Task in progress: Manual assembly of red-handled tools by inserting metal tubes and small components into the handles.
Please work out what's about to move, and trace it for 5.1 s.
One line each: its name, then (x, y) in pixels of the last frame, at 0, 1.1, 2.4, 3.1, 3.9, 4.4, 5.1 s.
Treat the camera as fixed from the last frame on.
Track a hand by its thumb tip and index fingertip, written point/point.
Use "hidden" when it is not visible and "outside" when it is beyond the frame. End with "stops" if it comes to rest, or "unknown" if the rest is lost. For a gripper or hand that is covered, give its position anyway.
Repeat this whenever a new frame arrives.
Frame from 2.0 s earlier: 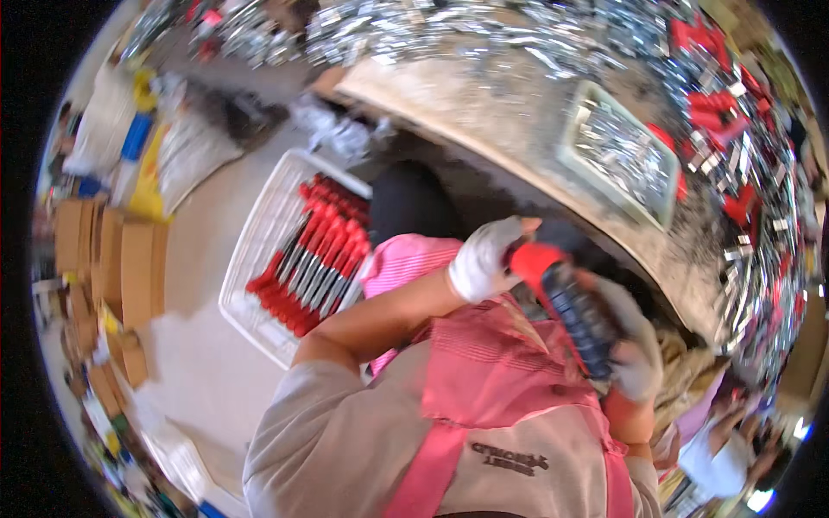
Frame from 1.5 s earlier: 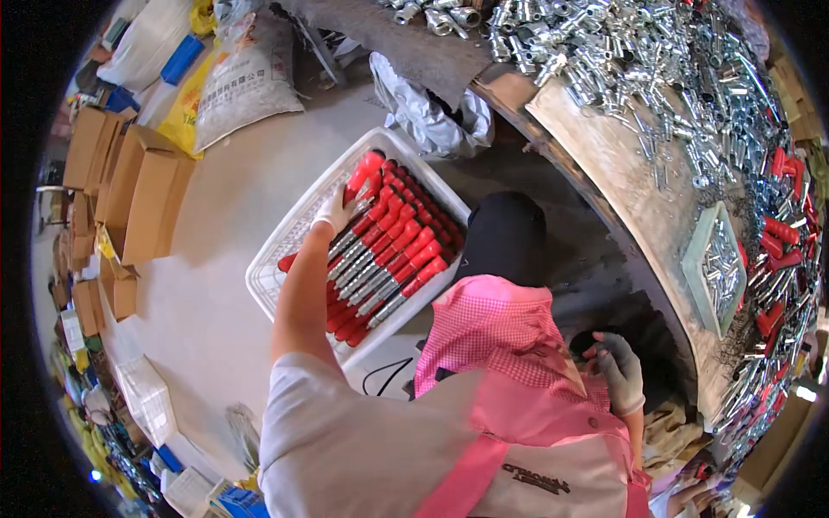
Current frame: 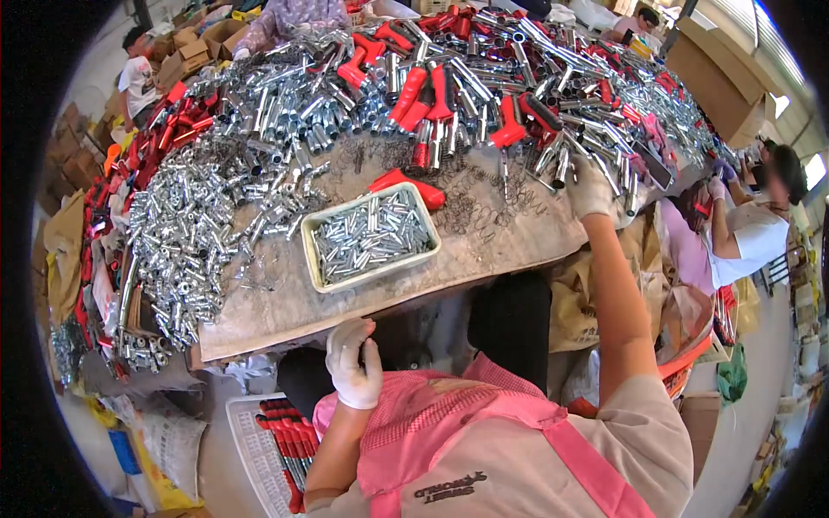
slim steel piston rod: (570, 162) (517, 187) (355, 331) (326, 355) (337, 348) (369, 331) (382, 331)
short steel inner tube: hidden (290, 148) (327, 332) (302, 305) (330, 291) (379, 290) (384, 279)
left hand: (367, 342)/(369, 329) (304, 159)/(295, 159) (330, 327)/(338, 312) (296, 327)/(310, 311) (321, 323)/(333, 306) (373, 328)/(373, 310) (378, 313)/(376, 297)
right hand: (566, 171)/(573, 160) (523, 200)/(520, 175) (397, 340)/(364, 320) (332, 180)/(347, 163) (363, 196)/(350, 188) (425, 232)/(416, 227) (465, 106)/(473, 101)

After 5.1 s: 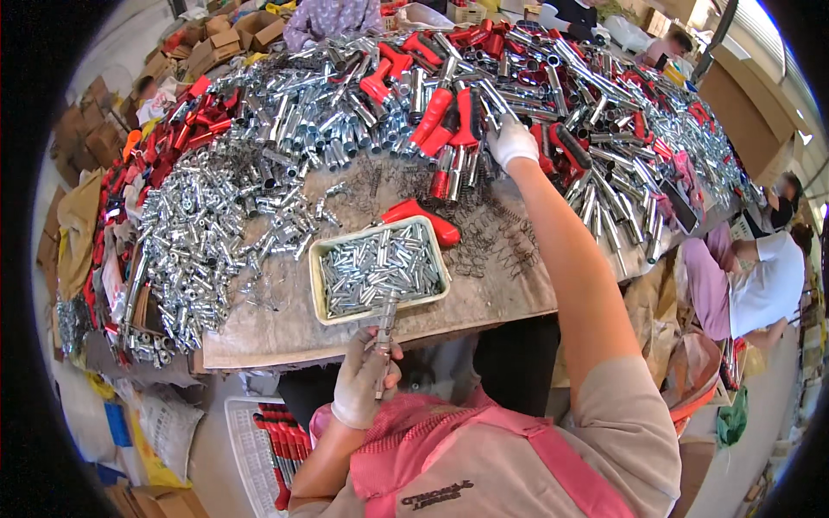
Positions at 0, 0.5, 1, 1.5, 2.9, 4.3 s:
slim steel piston rod: (382, 366) (375, 364) (371, 408) (377, 420) hidden hidden
short steel inner tube: (389, 315) (392, 311) (398, 373) hidden hidden hidden
long slotted chrome tube: (499, 107) (488, 194) (391, 381) (372, 416) (323, 374) (401, 351)
left hand: (380, 349)/(379, 330) (368, 335)/(384, 328) (375, 382)/(394, 374) (386, 385)/(409, 369) (333, 356)/(350, 358) (400, 368)/(391, 333)
right hand: (491, 132)/(501, 126) (479, 201)/(477, 181) (422, 318)/(414, 310) (392, 346)/(388, 356) (398, 281)/(401, 272) (404, 345)/(399, 334)

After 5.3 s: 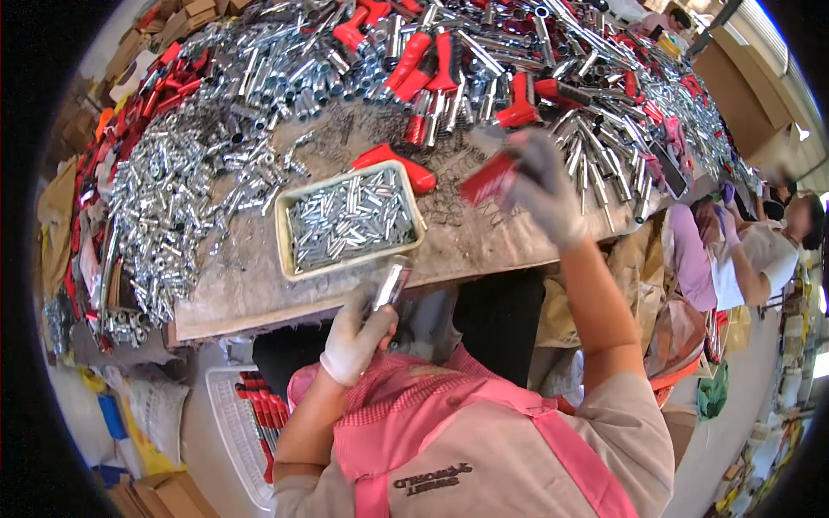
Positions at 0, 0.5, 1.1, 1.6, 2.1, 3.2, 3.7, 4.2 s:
long slotted chrome tube: (387, 293) (383, 331) (375, 322) (377, 316) (389, 337) (380, 418) (333, 393) (222, 374)
red cylindrical sleeve: (490, 179) (400, 307) (386, 295) (393, 288) (405, 311) (402, 408) (385, 379) (310, 388)
small wire coil spring: hidden hidden (494, 135) (449, 198) (428, 273) hidden hidden hidden
red pistol-grip handle: (521, 105) (521, 105) (521, 105) (521, 105) (519, 123) (438, 389) (448, 384) (381, 431)
left hand: (390, 312)/(386, 298) (411, 340)/(398, 302) (398, 321)/(386, 300) (411, 319)/(391, 291) (422, 336)/(408, 301) (411, 432)/(417, 409) (374, 395)/(365, 374) (197, 362)/(193, 320)
right hand: (509, 179)/(516, 141) (458, 150)/(454, 137) (492, 112)/(497, 103) (461, 199)/(450, 192) (518, 135)/(493, 114) (448, 379)/(425, 377) (424, 371)/(424, 389) (374, 382)/(349, 391)

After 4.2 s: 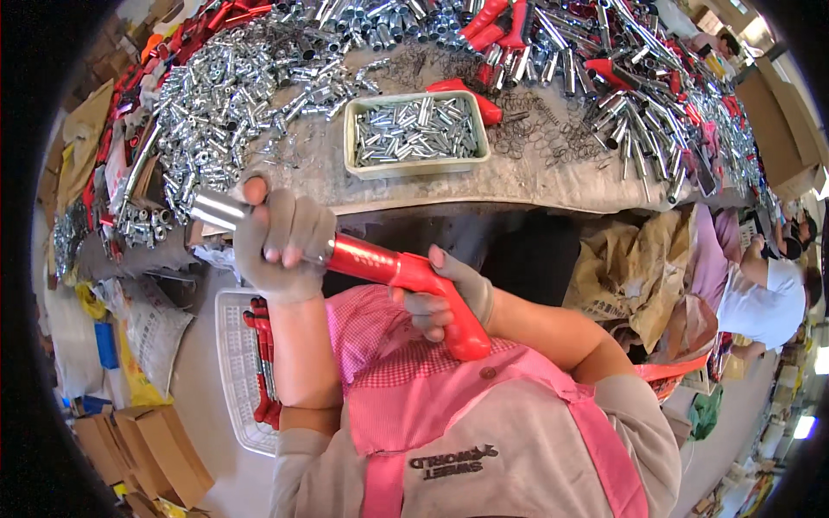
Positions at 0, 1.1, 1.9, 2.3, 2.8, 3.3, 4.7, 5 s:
long slotted chrome tube: (266, 229) (283, 221) (321, 238) (312, 249) (348, 241) (368, 234) (417, 266) (421, 270)
red cylindrical sleeve: (363, 259) (309, 284) hidden hidden hidden hidden hidden hidden
red pistol-grip handle: (443, 300) (279, 309) (206, 299) (215, 318) (235, 310) (330, 342) (318, 311) (299, 308)
stepped steel nozzle: hidden (332, 95) (329, 203) (328, 200) (371, 199) (374, 177) (447, 231) (463, 228)
ribbed steel collar: hidden hidden hidden (302, 99) (362, 175) (442, 206) (453, 222) (464, 246)
left hand: (245, 203)/(259, 156) (266, 225)/(290, 203) (323, 252)/(322, 228) (311, 268)/(316, 250) (341, 258)/(355, 247) (373, 250)/(384, 227) (419, 269)/(432, 255) (432, 281)/(436, 258)
right hand: (429, 268)/(391, 287) (341, 100)/(335, 101) (355, 201)/(322, 198) (319, 102)/(307, 104) (366, 196)/(343, 160) (456, 219)/(444, 181) (494, 216)/(463, 213) (491, 254)/(458, 254)

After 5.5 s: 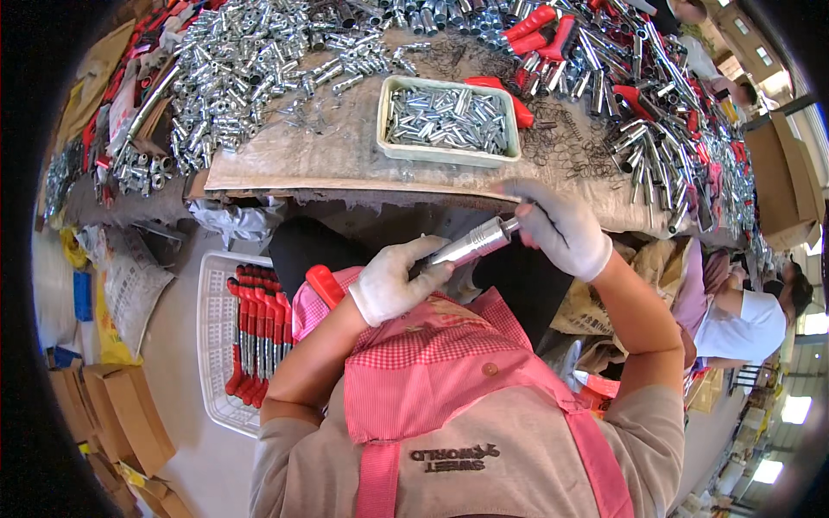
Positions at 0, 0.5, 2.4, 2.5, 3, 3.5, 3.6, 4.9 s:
long slotted chrome tube: (444, 258) (450, 267) (417, 283) hidden hidden hidden hidden hidden
red cylindrical sleeve: hidden hidden (433, 293) (454, 302) hidden hidden hidden hidden
red pistol-grip handle: (325, 286) (326, 286) (458, 307) (471, 315) (442, 304) hidden hidden hidden
left hand: (449, 272)/(451, 251) (455, 280)/(456, 258) (422, 282)/(419, 280) (430, 298)/(429, 298) (419, 307)/(415, 308) (444, 258)/(439, 263) (439, 256)/(434, 263) (423, 254)/(424, 263)
right hand: (514, 249)/(497, 195) (507, 239)/(490, 194) (460, 319)/(464, 289) (461, 328)/(461, 300) (440, 311)/(443, 287) (442, 300)/(446, 293) (442, 296)/(446, 292) (448, 286)/(445, 281)

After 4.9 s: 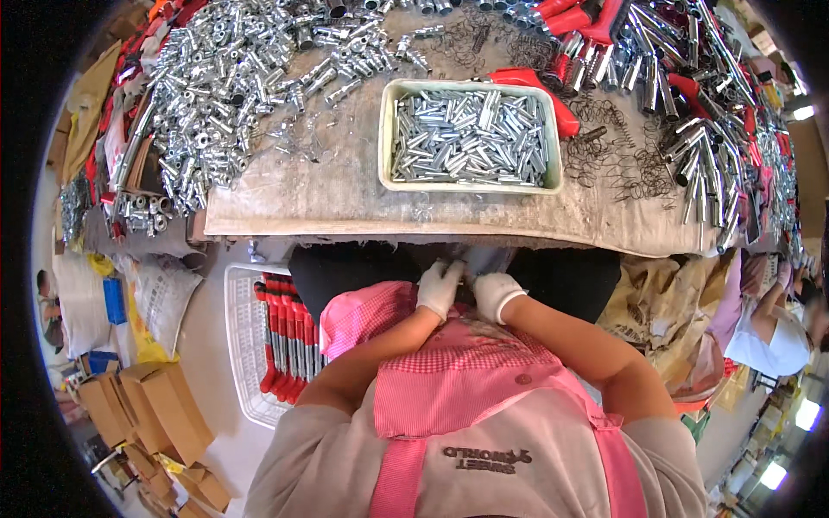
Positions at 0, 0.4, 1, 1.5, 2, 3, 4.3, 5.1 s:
long slotted chrome tube: hidden hidden (228, 330) (272, 345) (271, 352) (270, 345) hidden hidden
left hand: (453, 262)/(455, 269) (463, 263)/(462, 263) (227, 286)/(216, 281) (274, 309)/(264, 302) (271, 322)/(266, 313) (292, 300)/(267, 303) (401, 263)/(411, 253) (424, 241)/(437, 225)
right hand: (479, 299)/(477, 292) (472, 305)/(477, 296) (437, 294)/(436, 272) (457, 321)/(455, 308) (453, 335)/(454, 319) (449, 337)/(447, 319) (670, 108)/(672, 105) (689, 419)/(685, 412)

